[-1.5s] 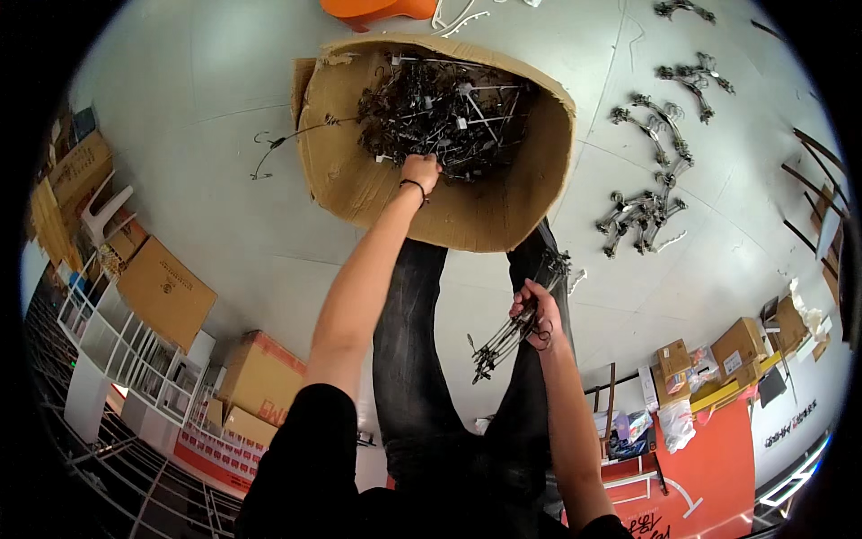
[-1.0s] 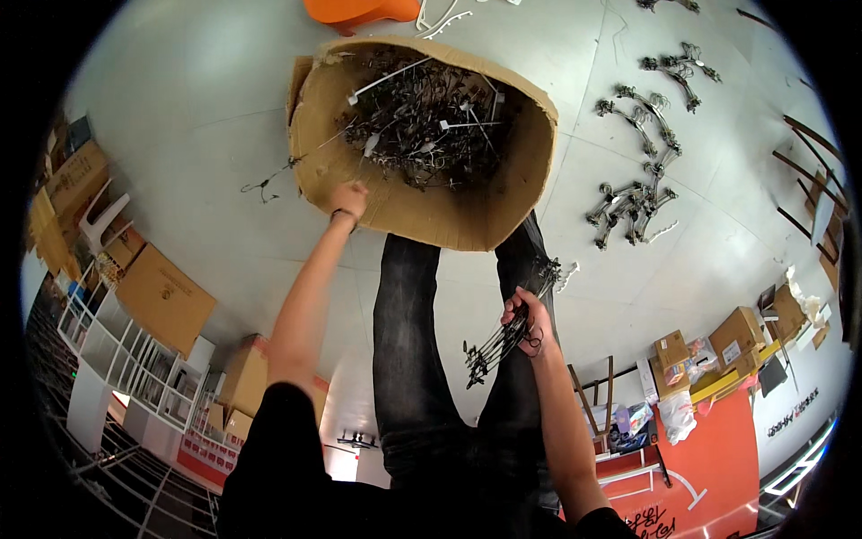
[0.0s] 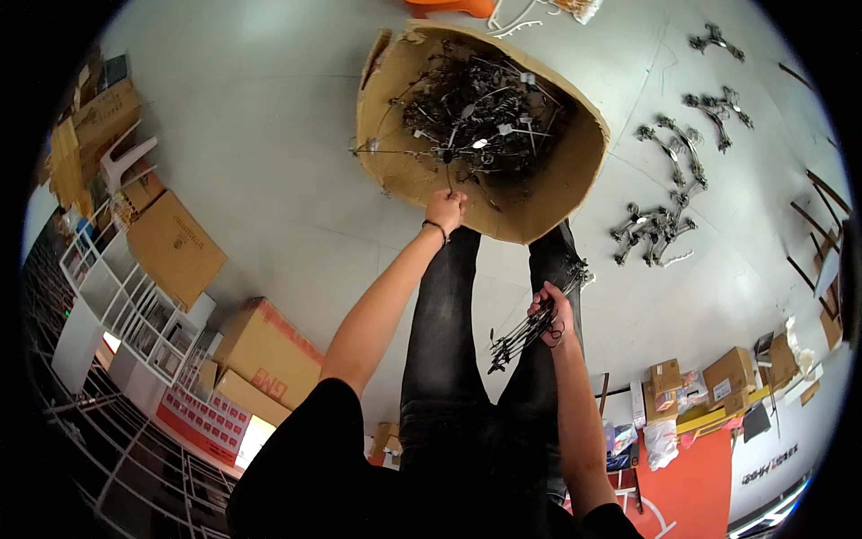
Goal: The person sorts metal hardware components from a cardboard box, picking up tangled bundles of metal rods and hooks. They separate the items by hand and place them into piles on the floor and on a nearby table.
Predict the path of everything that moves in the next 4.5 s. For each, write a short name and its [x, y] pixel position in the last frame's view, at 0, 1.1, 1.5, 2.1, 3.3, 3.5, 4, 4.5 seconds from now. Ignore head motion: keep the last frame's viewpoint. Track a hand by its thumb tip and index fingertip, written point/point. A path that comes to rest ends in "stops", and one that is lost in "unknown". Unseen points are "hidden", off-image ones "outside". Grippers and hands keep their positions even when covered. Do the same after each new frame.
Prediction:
bundle of metal clip hangers: [541, 318] [534, 322] [535, 320] [545, 321] [535, 321] [532, 321] [519, 272] [534, 305]
single metal clip hanger: [448, 155] [418, 156] [385, 170] [409, 143] [400, 159] [409, 177] [512, 240] hidden
left hand: [454, 192]/[460, 199] [428, 186]/[429, 193] [360, 208]/[353, 235] [425, 176]/[420, 176] [377, 184]/[380, 185] [388, 211]/[389, 217] [465, 274]/[472, 266] [452, 165]/[453, 153]
right hand: [548, 282]/[547, 297] [541, 285]/[540, 300] [542, 282]/[540, 297] [553, 285]/[550, 301] [541, 285]/[539, 299] [538, 284]/[537, 298] [536, 227]/[530, 245] [549, 267]/[546, 279]

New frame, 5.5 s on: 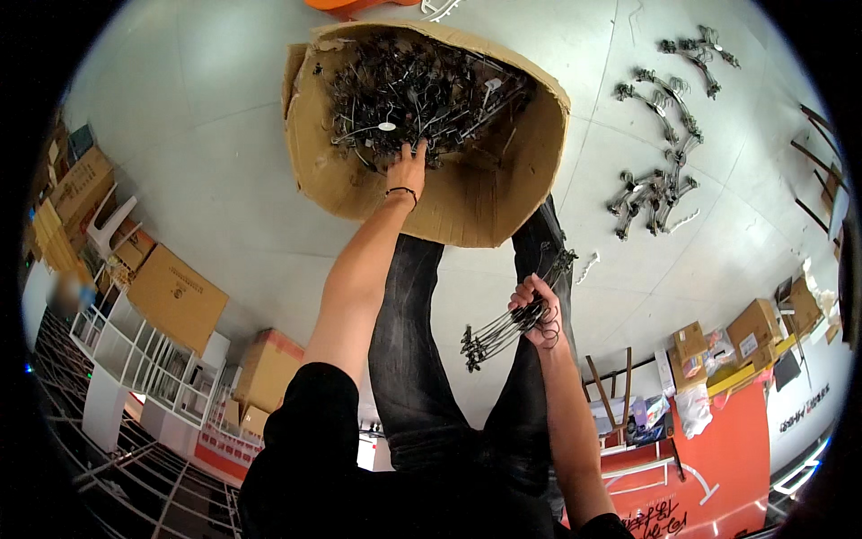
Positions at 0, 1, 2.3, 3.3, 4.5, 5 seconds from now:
bundle of metal clip hangers: [523, 317] [519, 321] [510, 372] outside [729, 516] hidden
left hand: [414, 167]/[418, 145] [369, 218]/[360, 230] [431, 415]/[423, 408] outside [733, 485]/[721, 494] unknown
right hand: [536, 277]/[534, 291] [532, 278]/[530, 294] [531, 316]/[521, 330] outside [746, 530]/[741, 529] unknown

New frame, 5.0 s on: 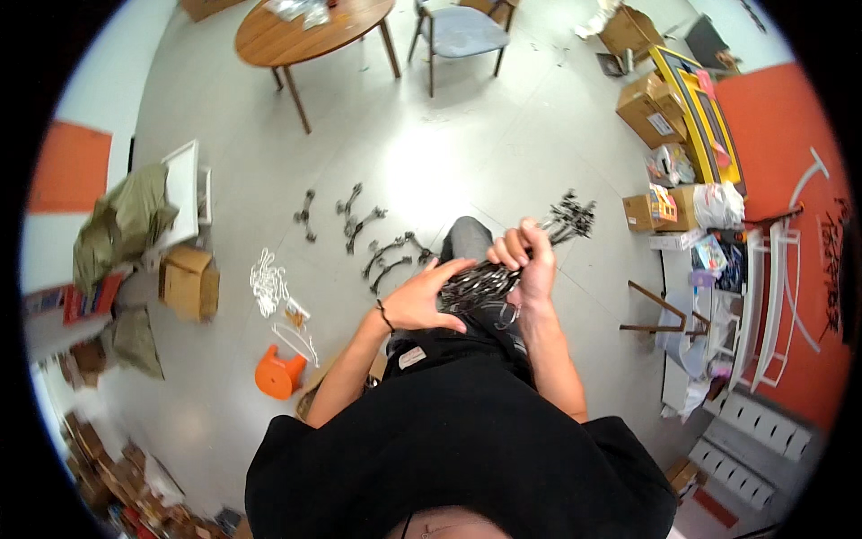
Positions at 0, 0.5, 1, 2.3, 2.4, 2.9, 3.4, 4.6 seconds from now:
bundle of metal clip hangers: [512, 263] [488, 60] outside outside outside outside outside outside
yellow rubber band: hidden hidden hidden [338, 27] [339, 24] outside outside outside
left hand: [466, 322]/[470, 267] [463, 114]/[458, 104] [441, 20]/[429, 12] [340, 28]/[337, 31] [338, 24]/[337, 27] outside outside outside
right hand: [527, 221]/[530, 246] [495, 22]/[491, 26] outside outside outside outside outside outside

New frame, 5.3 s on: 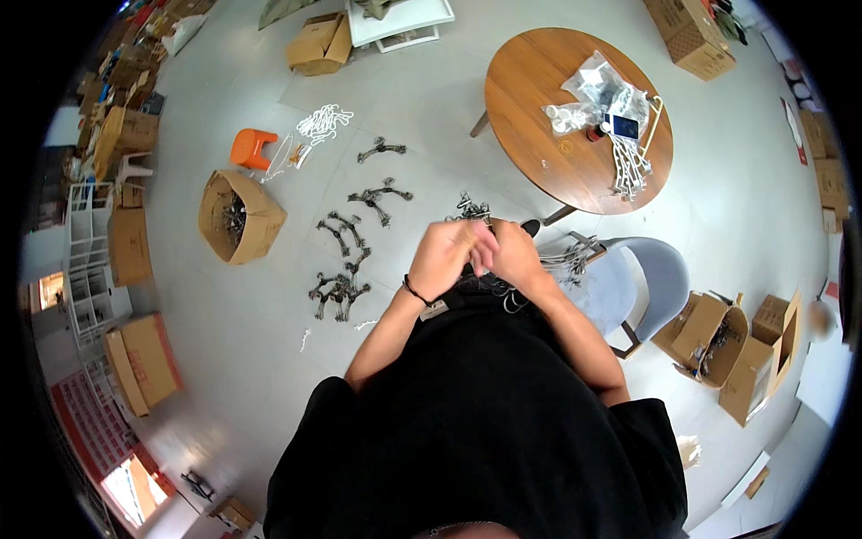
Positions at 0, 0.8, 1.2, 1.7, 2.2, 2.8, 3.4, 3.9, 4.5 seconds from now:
bundle of metal clip hangers: [519, 245] [528, 232] [501, 242] [532, 247] [576, 266] [648, 276] [665, 289] [661, 204] [664, 202]
yellow rubber band: hidden hidden hidden hidden [565, 147] [565, 147] [571, 153] [655, 114] [644, 129]
left hand: [477, 220]/[487, 252] [440, 250]/[453, 261] [403, 232]/[402, 196] [415, 251]/[416, 221] [442, 203]/[448, 203] [534, 178]/[533, 177] [566, 169]/[565, 169] [632, 122]/[632, 118] [623, 127]/[623, 121]
right hand: [482, 241]/[489, 235] [508, 229]/[517, 231] [473, 231]/[483, 232] [501, 244]/[507, 241] [552, 248]/[560, 252] [638, 258]/[643, 269] [663, 274]/[663, 286] [646, 185]/[651, 197] [648, 181]/[652, 187]

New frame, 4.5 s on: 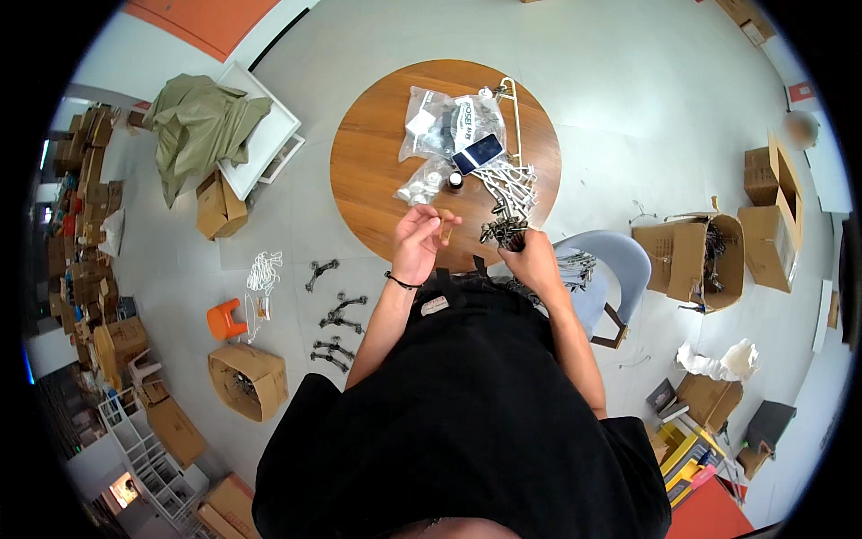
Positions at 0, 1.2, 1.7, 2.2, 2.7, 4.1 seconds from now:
bundle of metal clip hangers: [535, 253] [526, 247] [525, 246] [521, 232] [513, 231] [470, 221]
yellow rubber band: [446, 229] [480, 235] [491, 238] [507, 234] [494, 239] [456, 216]
left hand: [438, 223]/[434, 215] [471, 256]/[478, 218] [481, 252]/[478, 233] [501, 260]/[500, 271] [488, 268]/[486, 277] [462, 223]/[426, 185]
right hand: [503, 247]/[515, 244] [491, 253]/[499, 239] [493, 252]/[501, 238] [493, 228]/[499, 216] [484, 226]/[490, 219] [449, 214]/[458, 208]

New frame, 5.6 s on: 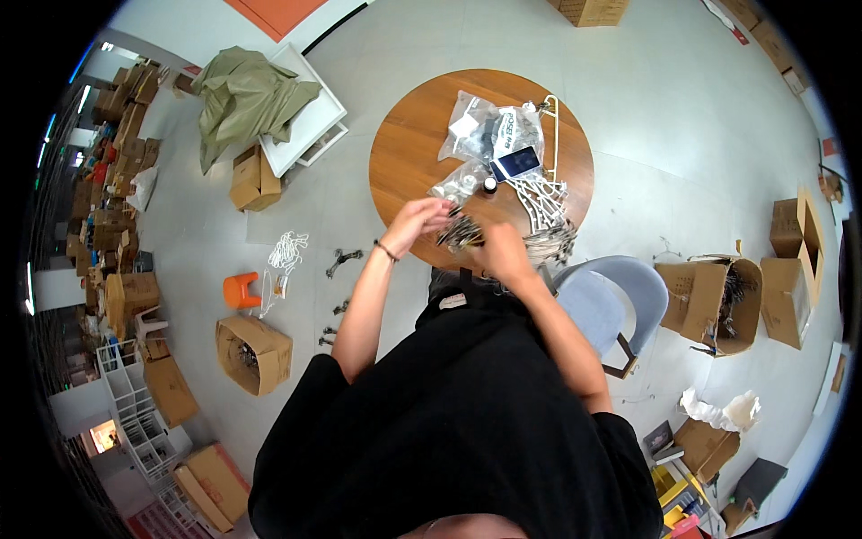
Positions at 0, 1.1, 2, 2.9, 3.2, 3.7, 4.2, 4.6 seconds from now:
bundle of metal clip hangers: [504, 239] [488, 239] [476, 202] [522, 220] [532, 231] [566, 296] [581, 341] [578, 309]
yellow rubber band: [468, 220] [468, 220] [468, 220] [468, 220] [468, 220] [468, 220] [464, 231] [463, 238]
left hand: [441, 205]/[453, 205] [464, 269]/[462, 251] [476, 171]/[463, 148] [544, 214]/[549, 195] [546, 207]/[549, 203] [451, 227]/[450, 228] [459, 230]/[456, 228] [457, 237]/[455, 236]
right hand: [471, 239]/[475, 225] [546, 246]/[553, 208] [499, 257]/[506, 235] [508, 212]/[512, 195] [514, 223]/[517, 208] [551, 285]/[557, 278] [570, 335]/[577, 336] [567, 303]/[574, 304]

